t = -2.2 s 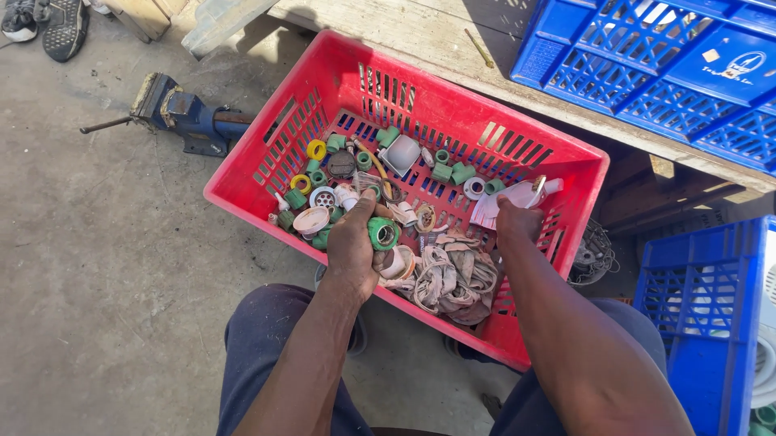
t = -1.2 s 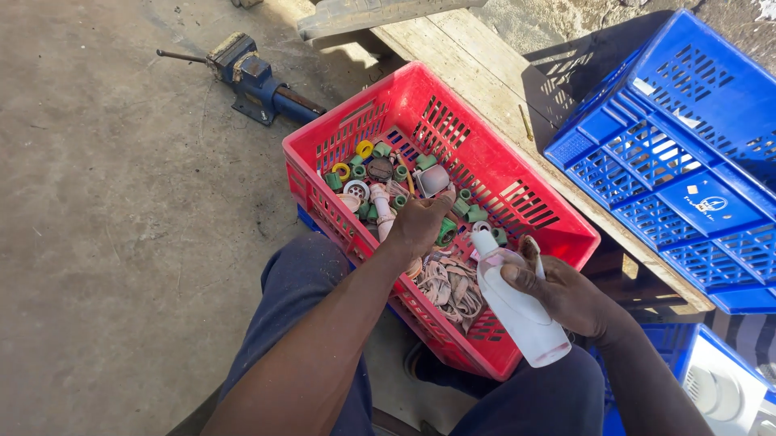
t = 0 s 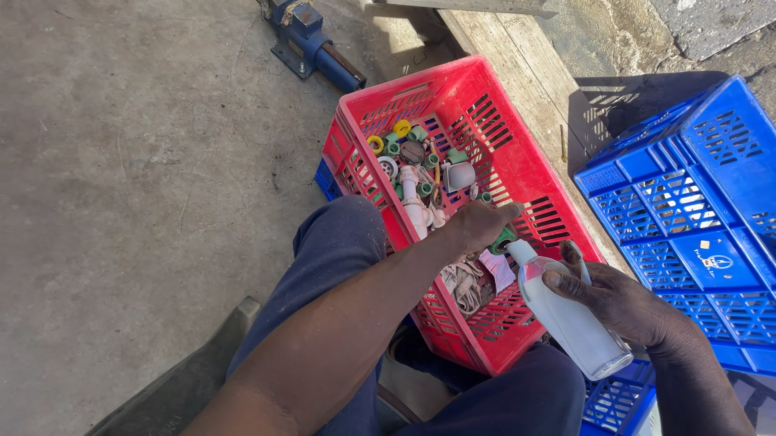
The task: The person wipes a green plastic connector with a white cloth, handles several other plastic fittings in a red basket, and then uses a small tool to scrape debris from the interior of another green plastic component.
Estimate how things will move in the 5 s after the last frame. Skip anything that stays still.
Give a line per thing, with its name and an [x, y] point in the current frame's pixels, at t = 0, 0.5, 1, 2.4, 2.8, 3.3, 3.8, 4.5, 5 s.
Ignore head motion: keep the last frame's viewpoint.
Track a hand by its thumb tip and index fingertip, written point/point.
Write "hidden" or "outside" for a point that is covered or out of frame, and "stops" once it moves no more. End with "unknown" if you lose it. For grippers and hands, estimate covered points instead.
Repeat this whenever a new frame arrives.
green plastic pipe connector: [503, 240] [504, 241] [506, 242] [479, 226] [481, 221] [460, 210] [444, 221] stops
clear plastic bottle with white cap: [572, 312] [571, 315] [571, 317] [533, 266] [522, 267] [546, 268] stops
white and blue toothbrush: [580, 266] [578, 268] [579, 270] [564, 257] [549, 257] [495, 246] [475, 257] [470, 249] [465, 250]
left hand: [522, 205]/[494, 228] [525, 208]/[488, 228] [532, 209]/[500, 238] [493, 196]/[492, 226] [497, 187]/[493, 221] [471, 171]/[470, 211] [454, 176]/[457, 221] [461, 194]/[456, 224] [466, 194]/[463, 224]
right hand: [549, 273]/[539, 282] [549, 275]/[539, 288] [550, 277]/[539, 287] [535, 258]/[546, 272] [524, 275]/[532, 274] [503, 257]/[500, 245] [484, 268]/[479, 261] [472, 260]/[469, 261] [470, 259]/[466, 256]

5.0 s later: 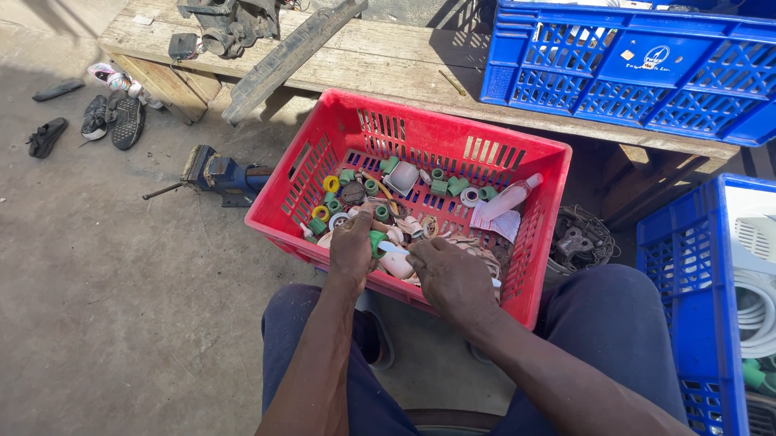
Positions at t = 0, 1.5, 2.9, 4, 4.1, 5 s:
green plastic pipe connector: [377, 243] [380, 242] [378, 240] [376, 231] [377, 236] [365, 225]
white and blue toothbrush: [403, 252] [408, 254] [397, 252] [408, 235] [400, 230] [394, 250]
left hand: [370, 210]/[390, 232] [370, 211]/[385, 229] [355, 209]/[380, 221] [357, 205]/[381, 217] [359, 204]/[381, 217] [343, 207]/[369, 213]
right hand: [410, 256]/[411, 254] [409, 254]/[409, 250] [404, 245]/[399, 242] [415, 239]/[411, 231] [408, 236]/[404, 228] [402, 247]/[397, 246]

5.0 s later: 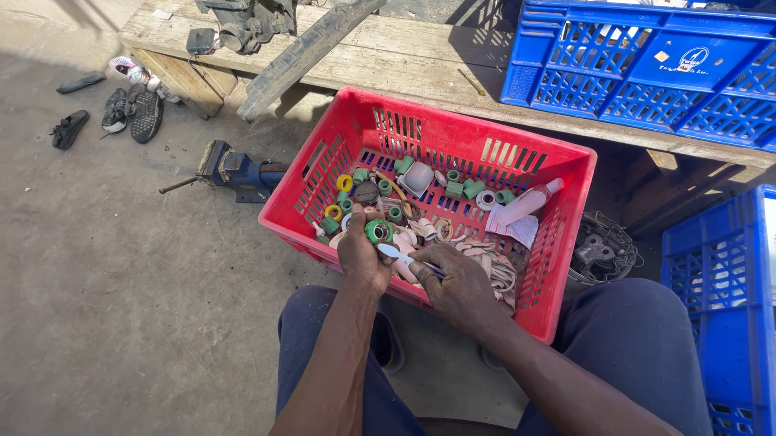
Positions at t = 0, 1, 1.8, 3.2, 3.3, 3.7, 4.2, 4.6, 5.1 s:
green plastic pipe connector: [378, 231] [391, 238] [406, 256] [391, 236] [389, 240] [399, 249] [394, 238] [393, 237] [401, 244]
white and blue toothbrush: [407, 259] [417, 249] [428, 266] [441, 245] [443, 243] [418, 252] [441, 232] [411, 255] [438, 226]
left hand: [356, 213]/[382, 220] [367, 210]/[394, 221] [400, 222]/[412, 247] [379, 210]/[395, 225] [378, 212]/[395, 226] [385, 218]/[402, 231] [377, 214]/[396, 225] [373, 216]/[396, 225] [390, 221]/[404, 237]
right hand: [416, 256]/[411, 255] [425, 249]/[420, 243] [431, 268]/[433, 266] [443, 256]/[447, 270] [450, 249]/[450, 267] [425, 256]/[423, 265] [450, 240]/[449, 261] [424, 252]/[422, 263] [446, 230]/[449, 231]

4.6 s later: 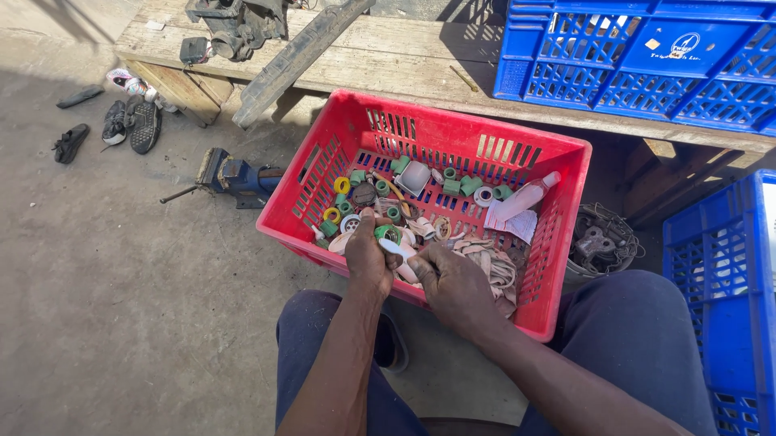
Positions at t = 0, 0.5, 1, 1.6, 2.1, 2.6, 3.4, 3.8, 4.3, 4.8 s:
green plastic pipe connector: [388, 236] [396, 243] [394, 247] [398, 240] [398, 248] [386, 234] [397, 242] [386, 245] [392, 245] [416, 241]
white and blue toothbrush: [405, 254] [431, 224] [419, 252] [420, 260] [419, 260] [414, 249] [411, 237] [412, 250] [417, 256] [429, 229]
left hand: [368, 215]/[391, 224] [384, 220]/[398, 236] [386, 220]/[400, 238] [395, 213]/[404, 227] [390, 205]/[392, 223] [360, 204]/[384, 201] [361, 222]/[391, 232] [360, 219]/[389, 232] [364, 219]/[393, 228] [395, 211]/[418, 215]
right hand: [417, 251]/[417, 262] [439, 228]/[443, 229] [424, 257]/[425, 256] [420, 266]/[421, 275] [419, 261]/[423, 267] [416, 253]/[418, 253] [418, 251]/[418, 259] [418, 254]/[417, 261] [421, 258]/[421, 263] [437, 238]/[432, 246]

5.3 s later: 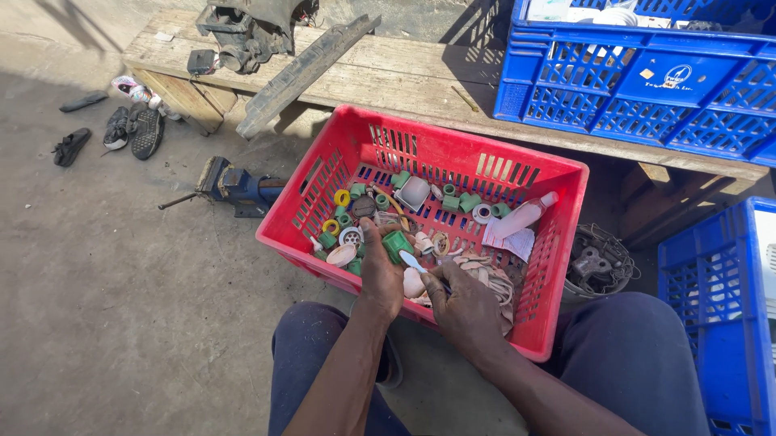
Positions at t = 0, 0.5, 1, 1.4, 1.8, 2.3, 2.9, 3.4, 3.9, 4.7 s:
green plastic pipe connector: [396, 247] [403, 235] [384, 246] [397, 247] [394, 246] [397, 239] [404, 251] [405, 246] [417, 244] [402, 245]
white and blue toothbrush: [420, 268] [413, 255] [409, 269] [415, 246] [410, 244] [423, 253] [424, 252] [421, 248] [437, 246] [420, 251]
left hand: [359, 221]/[400, 222] [388, 219]/[396, 216] [348, 225]/[393, 224] [363, 225]/[401, 224] [351, 226]/[395, 226] [362, 224]/[395, 224] [365, 225]/[406, 217] [361, 226]/[410, 216] [375, 218]/[416, 213] [357, 227]/[403, 218]
right hand: [423, 265]/[424, 270] [420, 260]/[423, 266] [419, 268]/[419, 279] [420, 255]/[421, 262] [416, 260]/[418, 269] [426, 265]/[428, 275] [426, 260]/[425, 270] [424, 262]/[424, 274] [438, 257]/[442, 265] [419, 262]/[422, 272]

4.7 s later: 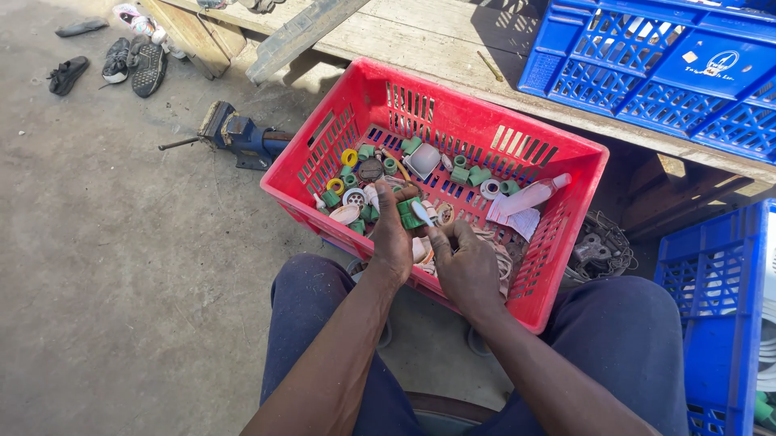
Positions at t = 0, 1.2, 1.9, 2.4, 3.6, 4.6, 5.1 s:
green plastic pipe connector: [411, 213] [406, 210] [395, 200] [408, 200] [421, 226] hidden hidden
white and blue toothbrush: [428, 222] [424, 222] [479, 200] [491, 227] [453, 201] [504, 198] [488, 199]
dirty white cloth rag: [495, 258] [495, 258] [495, 258] [452, 248] [445, 299] [533, 280] [503, 279]
left hand: [369, 189]/[415, 187] [376, 192]/[411, 186] [365, 182]/[393, 171] [384, 177]/[404, 171] [395, 213]/[426, 202] [468, 243]/[448, 224] [435, 216]/[431, 227]
right hand: [427, 233]/[428, 243] [427, 230]/[429, 241] [475, 213]/[479, 228] [478, 239]/[500, 241] [443, 207]/[449, 214] [468, 194]/[467, 213] [457, 207]/[452, 226]

